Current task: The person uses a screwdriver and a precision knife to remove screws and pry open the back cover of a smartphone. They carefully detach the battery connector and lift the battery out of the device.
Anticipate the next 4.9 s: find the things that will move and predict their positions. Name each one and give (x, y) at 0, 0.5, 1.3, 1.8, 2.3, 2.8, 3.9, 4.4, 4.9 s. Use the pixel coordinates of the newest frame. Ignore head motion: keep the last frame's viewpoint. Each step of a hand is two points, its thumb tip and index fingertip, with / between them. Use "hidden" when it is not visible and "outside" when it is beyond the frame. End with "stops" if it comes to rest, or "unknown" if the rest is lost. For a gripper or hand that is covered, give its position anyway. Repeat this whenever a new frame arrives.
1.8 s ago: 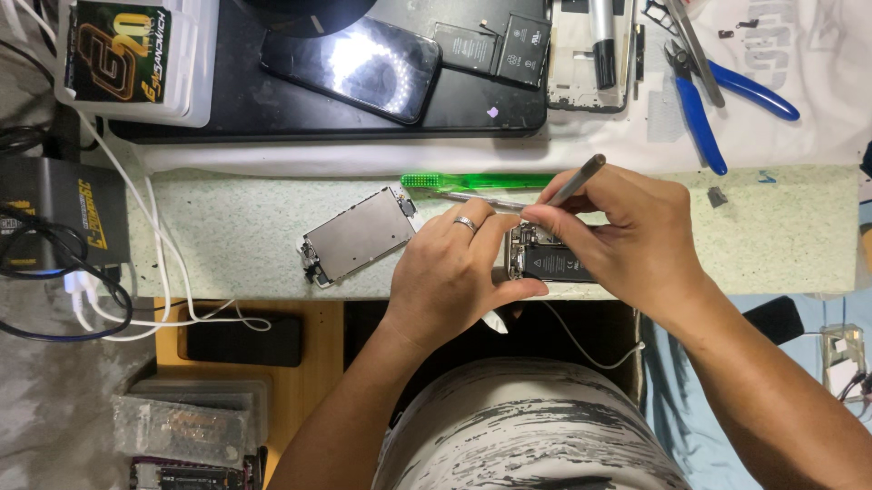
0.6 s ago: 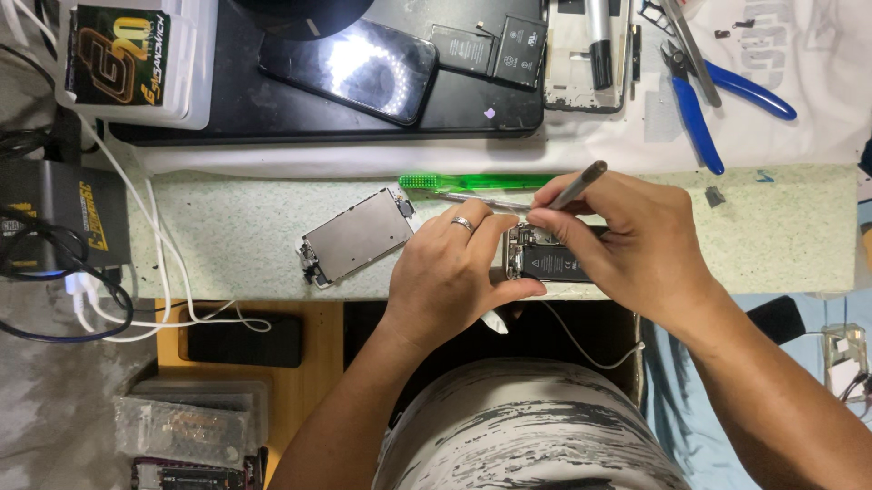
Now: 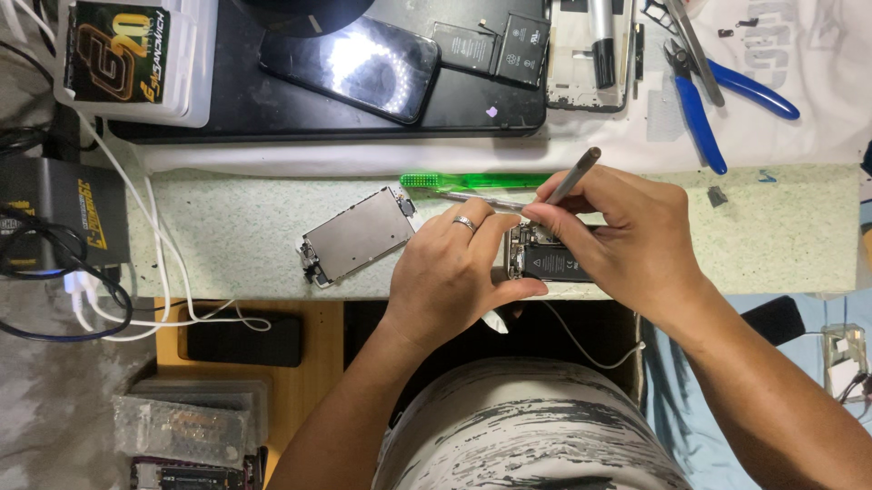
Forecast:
metal precision knife: (564, 188) (524, 225) (565, 186) (543, 198) (555, 208) (570, 183) (520, 228) (574, 182) (565, 185)
right hand: (532, 208)/(542, 193) (525, 241)/(511, 215) (533, 208)/(541, 190) (522, 218)/(532, 200) (539, 224)/(529, 204) (538, 206)/(550, 193) (527, 239)/(508, 212) (540, 205)/(554, 192) (532, 206)/(548, 189)

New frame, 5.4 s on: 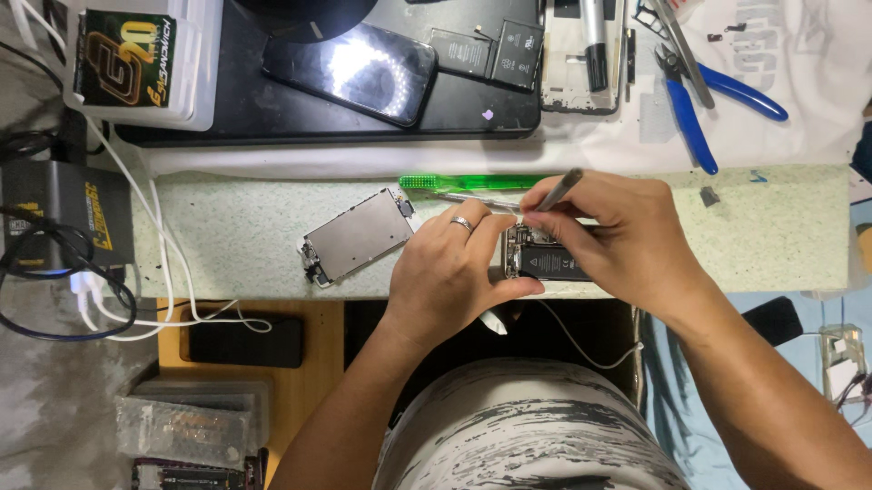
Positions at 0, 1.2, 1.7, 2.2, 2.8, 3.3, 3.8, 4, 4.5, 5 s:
metal precision knife: (552, 199) (600, 196) (600, 198) (591, 203) (595, 195) (566, 201) (522, 237) (584, 193) (573, 187) (531, 219)
left hand: (538, 295)/(507, 223) (365, 466)/(355, 463) (342, 437)/(337, 434) (343, 441)/(339, 438) (374, 420)/(368, 404) (539, 297)/(508, 219) (535, 293)/(500, 224) stops
right hand: (532, 218)/(530, 201) (553, 207)/(560, 198) (554, 211)/(561, 198) (547, 220)/(554, 202) (553, 209)/(559, 194) (535, 213)/(543, 197) (529, 234)/(506, 221) (553, 211)/(552, 194) (540, 204)/(551, 192) (529, 233)/(517, 210)

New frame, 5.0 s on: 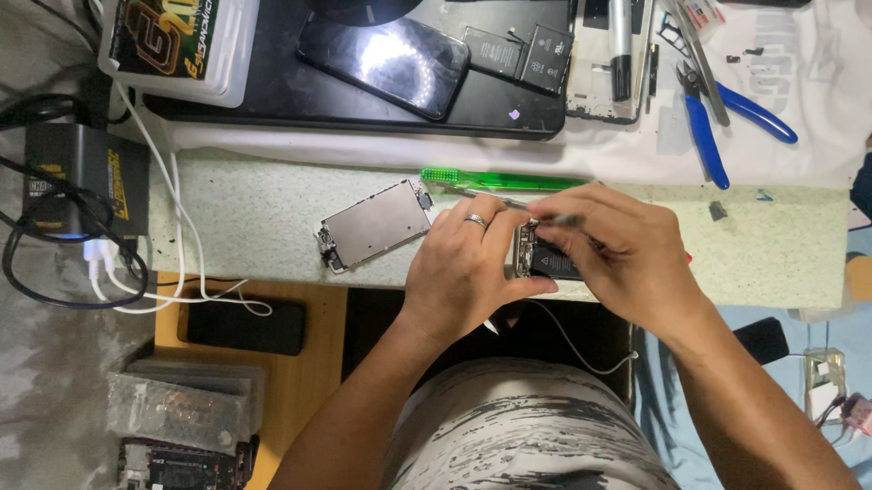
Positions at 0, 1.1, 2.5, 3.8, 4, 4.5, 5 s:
metal precision knife: (556, 220) (586, 206) (612, 202) (592, 291) (590, 292) (597, 288) (600, 288)
right hand: (553, 234)/(543, 211) (558, 215)/(564, 204) (574, 212)/(582, 196) (582, 288)/(583, 274) (579, 289)/(580, 275) (588, 285)/(588, 268) (589, 280)/(591, 264)

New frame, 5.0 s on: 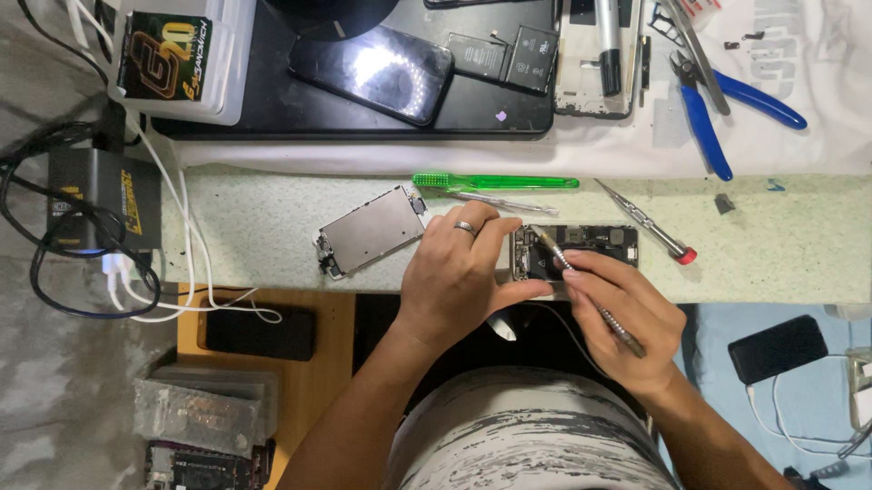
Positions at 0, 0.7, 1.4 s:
metal precision knife: (586, 290) (591, 284) (773, 261)
right hand: (576, 282)/(575, 266) (579, 279)/(578, 260) (740, 246)/(755, 233)

